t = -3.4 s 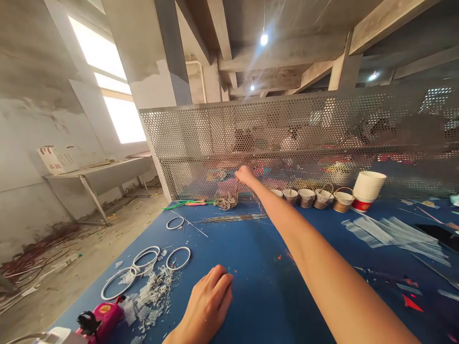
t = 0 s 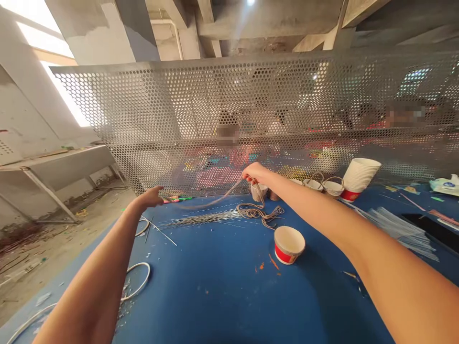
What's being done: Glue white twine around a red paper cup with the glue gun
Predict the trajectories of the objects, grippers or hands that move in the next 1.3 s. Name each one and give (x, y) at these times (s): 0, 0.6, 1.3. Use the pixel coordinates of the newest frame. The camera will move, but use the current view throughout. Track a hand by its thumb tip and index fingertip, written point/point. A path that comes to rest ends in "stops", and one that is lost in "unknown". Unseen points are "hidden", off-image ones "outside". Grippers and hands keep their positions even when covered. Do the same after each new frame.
right hand: (238, 171)/(239, 172) (222, 176)/(222, 178) (225, 184)/(226, 185)

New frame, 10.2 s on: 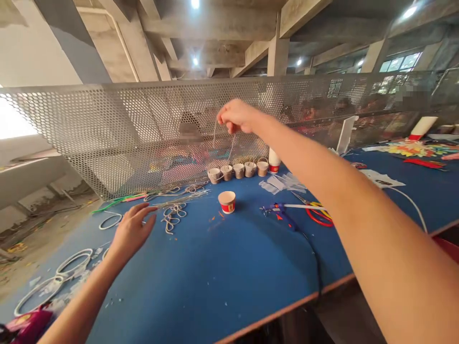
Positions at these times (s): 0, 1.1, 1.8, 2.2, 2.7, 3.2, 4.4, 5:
red paper cup: (227, 202) (227, 202) (227, 202) (227, 202) (227, 202) (228, 203) (240, 225) (240, 225)
single length of white twine: (232, 146) (315, 279) (279, 255) (296, 264) (307, 253) (302, 264) stops
left hand: (154, 215)/(159, 212) (259, 259)/(251, 270) (257, 233)/(248, 244) (256, 240)/(254, 248) (240, 229)/(237, 236) (233, 207)/(233, 206) (236, 227)/(235, 228) (237, 226)/(236, 227)
right hand: (221, 123)/(216, 124) (290, 255)/(284, 251) (254, 240)/(258, 246) (259, 241)/(253, 237) (252, 240)/(251, 246) (252, 231)/(243, 232) (289, 235)/(293, 245) (271, 212)/(271, 218)

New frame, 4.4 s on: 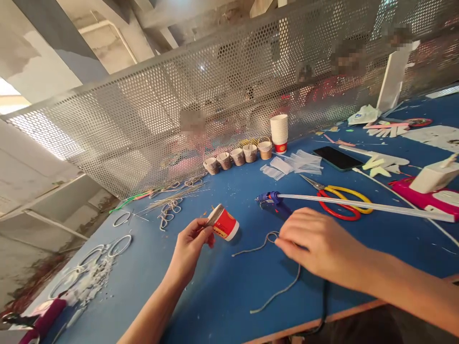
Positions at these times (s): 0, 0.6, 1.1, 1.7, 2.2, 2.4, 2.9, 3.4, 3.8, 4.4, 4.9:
blue hot glue gun: (273, 201) (264, 198) (259, 234) (255, 237) (255, 236) (254, 238) (255, 235) (254, 238) (253, 237) stops
left hand: (213, 227)/(214, 228) (213, 226)/(215, 226) (220, 227)/(220, 229) (224, 229)/(224, 231) stops
right hand: (275, 239)/(284, 250) (260, 206)/(262, 213) (255, 241)/(264, 250) (250, 242)/(264, 248) stops

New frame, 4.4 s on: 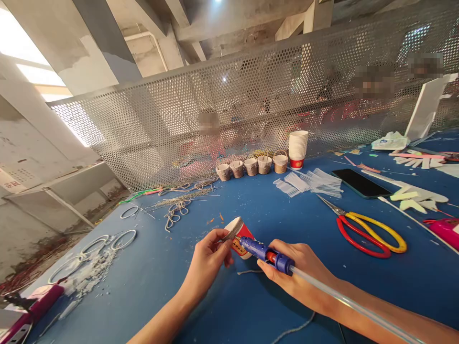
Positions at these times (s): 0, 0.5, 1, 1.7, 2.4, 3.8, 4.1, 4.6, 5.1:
red paper cup: (240, 238) (241, 239) (242, 242) (227, 229) (230, 232) (245, 270) stops
blue hot glue gun: (268, 255) (268, 253) (274, 245) (274, 209) (268, 216) stops
single length of white twine: (305, 324) (305, 324) (305, 324) (305, 324) (290, 338) outside outside outside outside
left hand: (234, 238)/(233, 241) (234, 238)/(235, 241) (233, 238)/(233, 240) (220, 231)/(220, 230) (223, 234)/(223, 232) (238, 255)/(242, 256) (242, 250)/(240, 258) (242, 252)/(238, 260) (235, 261)/(238, 262)
right hand: (262, 260)/(273, 269) (262, 259)/(276, 269) (267, 249)/(277, 262) (266, 212)/(269, 212) (245, 270)/(246, 269) (248, 251)/(245, 259) (247, 252)/(245, 259) (247, 252)/(245, 261) (249, 256)/(248, 263)

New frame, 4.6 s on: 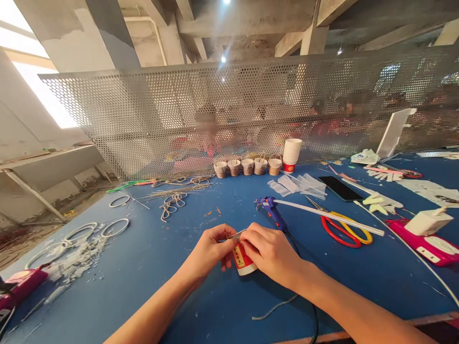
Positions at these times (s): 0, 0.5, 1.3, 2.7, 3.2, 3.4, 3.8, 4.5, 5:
red paper cup: (245, 255) (245, 256) (243, 252) (241, 225) (239, 225) (240, 226) (243, 226) (240, 228) (237, 225)
single length of white twine: (287, 302) (287, 301) (287, 302) (291, 257) (288, 305) (288, 305) (289, 304) (295, 260) (294, 253)
left hand: (243, 237)/(238, 246) (236, 245)/(239, 247) (231, 244)/(233, 245) (237, 233)/(233, 234) (239, 231)/(236, 237) (242, 233)/(238, 238) (243, 235)/(241, 237) (236, 229)/(232, 235) (232, 228)/(230, 233)
right hand: (247, 238)/(244, 247) (247, 243)/(247, 249) (247, 238)/(249, 243) (236, 264)/(238, 269) (247, 233)/(246, 240) (250, 235)/(248, 245) (245, 239)/(244, 249) (271, 230)/(283, 242) (266, 211)/(266, 214)

